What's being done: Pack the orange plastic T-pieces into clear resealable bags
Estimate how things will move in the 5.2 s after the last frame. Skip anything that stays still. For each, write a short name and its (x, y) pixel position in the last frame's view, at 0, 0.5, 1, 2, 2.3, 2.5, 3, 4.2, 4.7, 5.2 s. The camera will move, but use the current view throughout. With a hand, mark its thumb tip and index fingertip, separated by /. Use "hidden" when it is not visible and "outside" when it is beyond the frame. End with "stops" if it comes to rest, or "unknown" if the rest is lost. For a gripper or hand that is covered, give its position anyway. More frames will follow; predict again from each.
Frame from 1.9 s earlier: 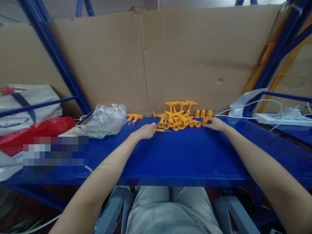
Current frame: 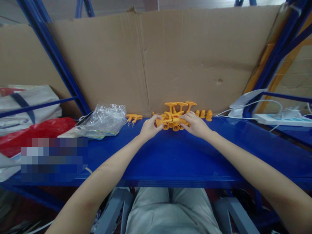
left hand: (162, 124)/(161, 121) (162, 126)/(162, 123) (163, 127)/(163, 123) (164, 125)/(161, 122) (165, 125)/(161, 122) (165, 125)/(161, 122) (165, 124)/(160, 122) (170, 124)/(163, 122) (168, 125)/(163, 123) (167, 124)/(162, 121)
right hand: (181, 123)/(178, 119) (179, 125)/(176, 120) (177, 127)/(175, 123) (179, 123)/(178, 120) (181, 116)/(177, 124) (180, 118)/(177, 123) (179, 118)/(179, 126) (179, 125)/(178, 118) (178, 126)/(179, 121) (177, 122)/(182, 124)

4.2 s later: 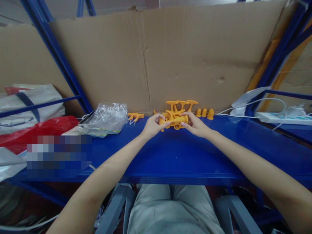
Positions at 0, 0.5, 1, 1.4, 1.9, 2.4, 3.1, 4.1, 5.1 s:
orange T-handle corkscrew: (165, 122) (165, 122) (165, 122) (165, 122) (165, 122) (165, 122) (181, 110) (172, 113) (169, 113)
orange plastic flared sleeve: (181, 120) (181, 120) (179, 120) (178, 121) (178, 121) (178, 121) (191, 110) (177, 116) (169, 120)
left hand: (171, 123)/(164, 121) (170, 124)/(164, 121) (168, 122)/(164, 119) (169, 123)/(165, 119) (169, 123)/(165, 120) (169, 123)/(165, 120) (154, 118)/(151, 109) (142, 124)/(141, 121) (143, 123)/(142, 122)
right hand: (180, 124)/(180, 116) (180, 124)/(181, 119) (178, 120)/(184, 122) (178, 119)/(184, 124) (179, 120)/(182, 123) (178, 119)/(184, 124) (185, 111)/(188, 109) (174, 118)/(175, 113) (168, 126)/(163, 116)

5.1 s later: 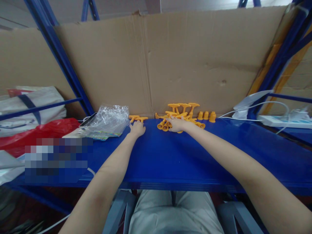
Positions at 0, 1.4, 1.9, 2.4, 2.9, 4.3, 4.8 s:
orange T-handle corkscrew: (139, 120) (148, 130) (148, 133) (148, 127) (159, 120) (167, 126) (167, 126)
orange plastic flared sleeve: (213, 118) hidden (212, 121) (209, 122) (192, 119) (182, 124) (182, 125)
left hand: (144, 126)/(143, 125) (144, 128)/(148, 126) (145, 128)/(147, 128) (142, 126)/(145, 123) (158, 122)/(159, 118) (164, 127)/(165, 123) (163, 127)/(165, 124)

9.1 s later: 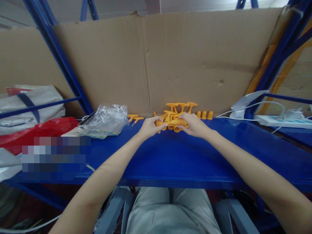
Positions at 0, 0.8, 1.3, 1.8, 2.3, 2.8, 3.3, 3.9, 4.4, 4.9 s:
orange T-handle corkscrew: (162, 124) (164, 125) (163, 125) (162, 125) (163, 123) (173, 115) stops
orange T-handle corkscrew: (137, 120) (137, 120) (137, 120) (137, 120) (137, 120) (138, 119) (138, 120) (139, 124) (150, 129) (150, 130)
left hand: (167, 125)/(162, 124) (166, 127)/(164, 124) (167, 127)/(163, 124) (165, 127)/(161, 124) (164, 125)/(162, 118) (142, 124)/(137, 117) (143, 125)/(139, 122) (145, 128)/(146, 128) (152, 126)/(152, 128) (144, 131)/(150, 128)
right hand: (177, 126)/(176, 120) (173, 130)/(171, 127) (176, 128)/(172, 122) (176, 128)/(172, 123) (178, 125)/(175, 120) (177, 120)/(178, 115) (170, 119)/(174, 117) (178, 112)/(178, 114) unknown

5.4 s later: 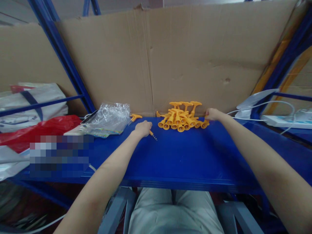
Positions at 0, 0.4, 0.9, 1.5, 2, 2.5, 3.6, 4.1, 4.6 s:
orange T-handle corkscrew: (150, 132) (156, 118) (160, 119) (162, 121) (164, 122) stops
orange plastic flared sleeve: (207, 117) (207, 119) (208, 120) (197, 117) (190, 120) (183, 120) stops
left hand: (148, 128)/(150, 128) (152, 120)/(155, 117) (161, 120)/(160, 117) (164, 123)/(162, 119) (165, 123)/(163, 120) stops
right hand: (207, 119)/(205, 119) (205, 123)/(207, 124) (207, 123)/(207, 121) (195, 120)/(191, 116) (188, 123)/(185, 118) (185, 123)/(180, 118) (185, 123)/(181, 116) (184, 115)/(183, 118) (183, 116)/(183, 123)

